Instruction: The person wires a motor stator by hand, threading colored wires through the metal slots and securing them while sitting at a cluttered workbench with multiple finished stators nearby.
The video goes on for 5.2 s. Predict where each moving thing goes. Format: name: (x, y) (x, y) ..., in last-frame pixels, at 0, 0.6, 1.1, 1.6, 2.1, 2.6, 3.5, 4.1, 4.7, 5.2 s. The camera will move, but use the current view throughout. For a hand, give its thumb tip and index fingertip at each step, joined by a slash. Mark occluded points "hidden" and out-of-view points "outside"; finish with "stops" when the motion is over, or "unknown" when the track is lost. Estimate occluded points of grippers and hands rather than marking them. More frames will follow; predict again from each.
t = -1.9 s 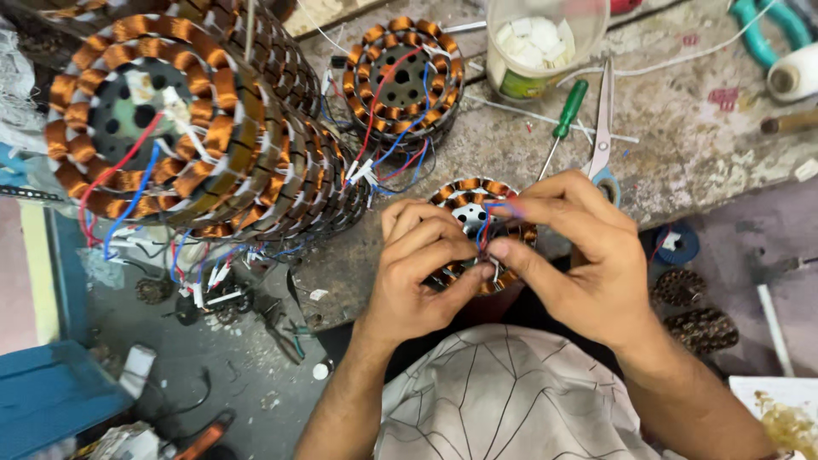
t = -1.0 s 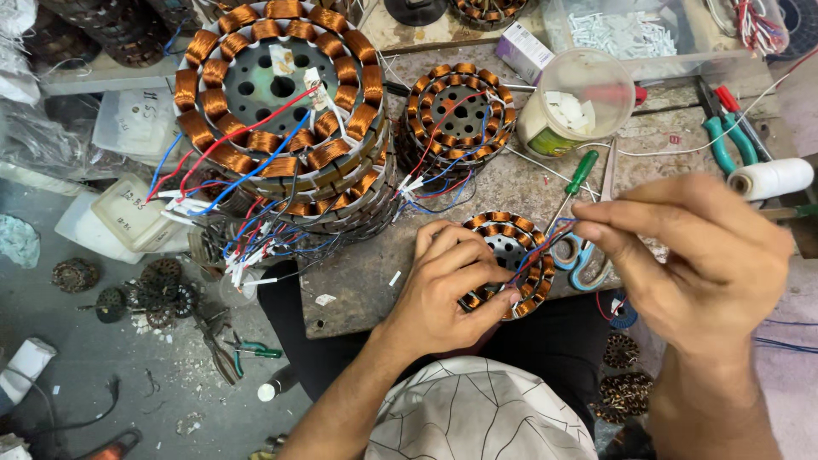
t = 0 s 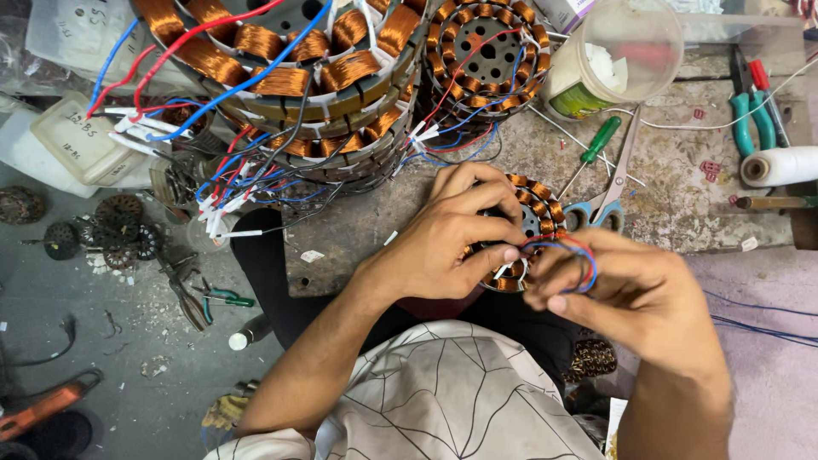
copper-wound stator with red and blue leads: (509, 234) (509, 232) (515, 231) (523, 230) (528, 231) (526, 230) (531, 232) stops
left hand: (514, 261)/(520, 248) (517, 269)/(520, 250) (519, 273)/(516, 254) (524, 263)/(527, 249) (528, 263)/(529, 249) (524, 255)/(531, 244) (530, 258)/(526, 247) stops
right hand: (555, 308)/(551, 297) (558, 259)/(556, 246) (544, 263)/(549, 259) (556, 271)/(555, 252) (554, 254)/(551, 238) (549, 265)/(565, 257) (542, 253)/(548, 221) (544, 264)/(557, 244) (548, 259)/(557, 237) (543, 282)/(558, 262)

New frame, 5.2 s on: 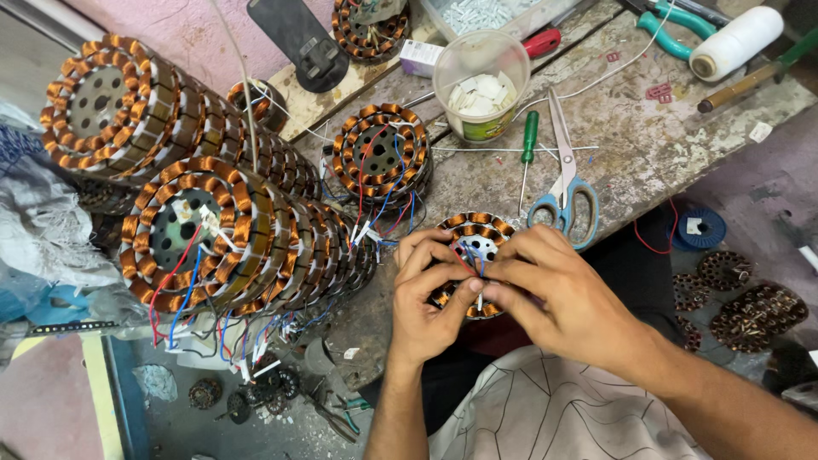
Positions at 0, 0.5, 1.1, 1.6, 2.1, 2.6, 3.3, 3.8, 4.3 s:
left hand: (483, 283)/(473, 277) (478, 286)/(471, 274) (475, 287)/(475, 271) (478, 292)/(475, 275) stops
right hand: (495, 298)/(494, 276) (502, 308)/(511, 287) (503, 331)/(505, 299) (509, 323)/(506, 308) (501, 330)/(506, 299) (520, 333)/(505, 320) (504, 320)/(502, 303) (540, 342)/(529, 322) (502, 347)/(499, 302)

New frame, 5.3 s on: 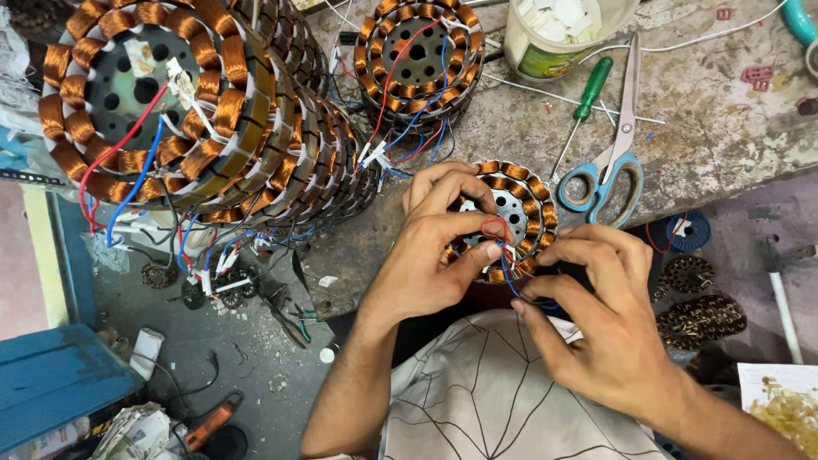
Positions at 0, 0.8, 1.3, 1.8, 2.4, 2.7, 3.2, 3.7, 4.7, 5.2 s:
left hand: (499, 256)/(505, 237) (499, 254)/(506, 237) (497, 257)/(507, 239) (499, 259)/(508, 239) (497, 259)/(507, 241) (498, 258)/(508, 240) (499, 259)/(509, 241) (499, 259)/(508, 241) (507, 257)/(502, 228) (486, 249)/(487, 228)
right hand: (521, 306)/(532, 289) (529, 311)/(530, 294) (550, 298)/(557, 244) (567, 342)/(547, 318) (521, 310)/(529, 287) (513, 308)/(520, 289) (513, 298)/(530, 289) (498, 300)/(528, 290) (509, 219)/(516, 197) (501, 284)/(508, 248)

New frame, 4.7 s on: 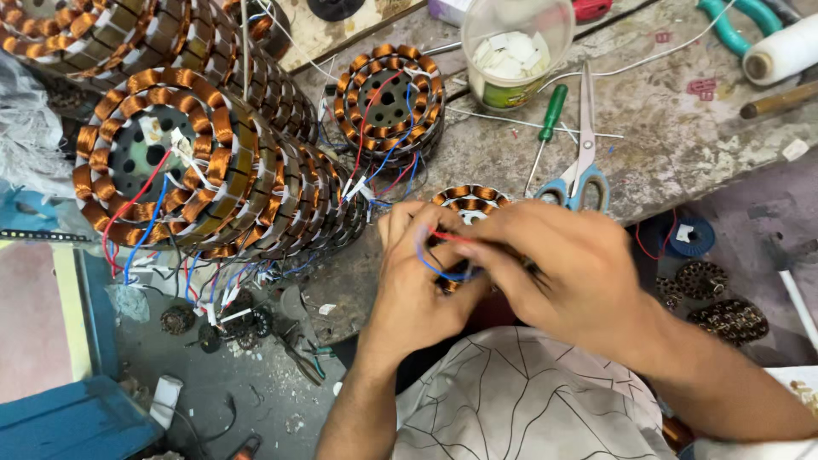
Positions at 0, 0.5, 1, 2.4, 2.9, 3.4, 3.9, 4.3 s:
left hand: (484, 280)/(476, 255) (466, 275)/(464, 255) (468, 283)/(479, 267) (473, 284)/(476, 250) (499, 279)/(494, 258) (514, 292)/(510, 288) (513, 290)/(500, 269) (475, 285)/(461, 277)
right hand: (473, 245)/(476, 226) (482, 306)/(483, 272) (487, 283)/(491, 268) (487, 306)/(475, 276) (548, 268)/(531, 237) (615, 249)/(604, 249) (560, 272)/(543, 233) (535, 222)/(536, 203)

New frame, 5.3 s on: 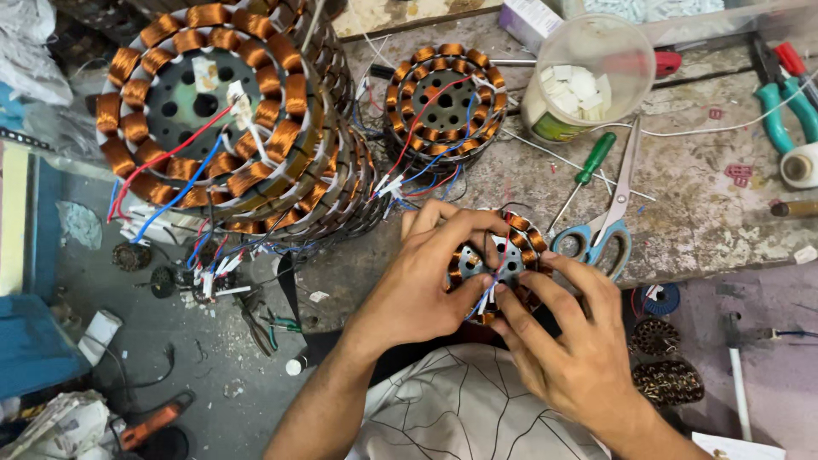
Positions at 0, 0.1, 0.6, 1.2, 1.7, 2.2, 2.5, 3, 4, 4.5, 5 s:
copper-wound stator with red and blue leads: (498, 264) (497, 262) (498, 264) (504, 258) (484, 249) (749, 156) (728, 49) (714, 97) stops
copper-wound stator with white-sleeved leads: (446, 101) (446, 101) (446, 101) (446, 101) (446, 101) (446, 101) (446, 101) (446, 101) (517, 232) (515, 282) (492, 238)
left hand: (485, 282)/(502, 226) (485, 280)/(505, 223) (479, 298)/(501, 224) (491, 276)/(504, 217) (430, 294)/(405, 229) (399, 270)/(394, 267) (440, 281)/(434, 271) (490, 312)/(456, 285) (319, 343)/(249, 389) (242, 299)/(154, 316) (235, 292)/(151, 291)
right hand: (499, 325)/(498, 290) (501, 327)/(501, 293) (496, 327)/(501, 302) (510, 296)/(523, 272) (463, 325)/(534, 188) (651, 206)/outside (660, 100)/outside (494, 209)/(508, 48) (479, 284)/(554, 180) (469, 322)/(537, 201) (460, 280)/(537, 171)

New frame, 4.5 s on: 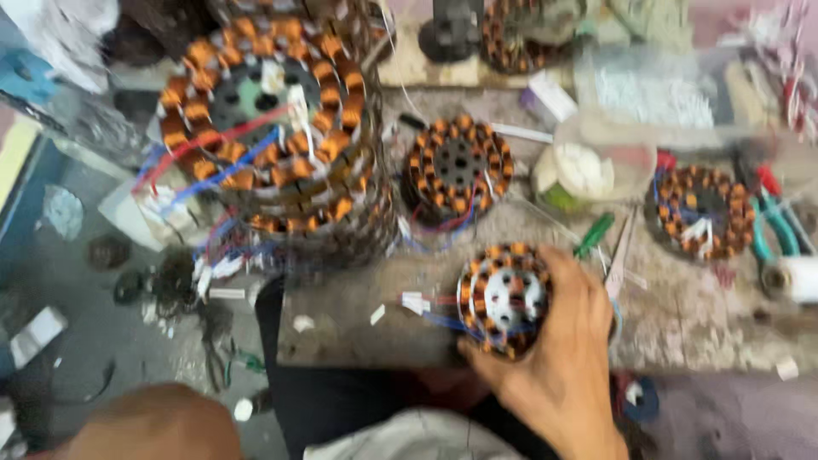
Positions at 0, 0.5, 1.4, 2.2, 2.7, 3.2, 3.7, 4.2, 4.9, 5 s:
copper-wound stator with white-sleeved leads: (507, 300) (489, 256) (508, 245) (520, 251) (519, 251) (520, 250) (505, 246) (511, 246) stops
left hand: (262, 279)/(181, 283) (255, 272)/(182, 259) (409, 233)/(404, 210) (475, 232)/(516, 206) (503, 228)/(532, 209) (515, 259)/(537, 225) (501, 258)/(507, 247) (510, 263)/(517, 251) (515, 269)/(519, 262) (512, 269)/(511, 262)
right hand: (461, 334)/(538, 226) (455, 294)/(540, 199) (505, 265)/(515, 226) (510, 264)/(518, 245) (493, 276)/(501, 257) (548, 278)/(554, 248) (528, 269)/(539, 257) (526, 269)/(536, 255) (532, 273)/(540, 259) (533, 272)/(543, 260)

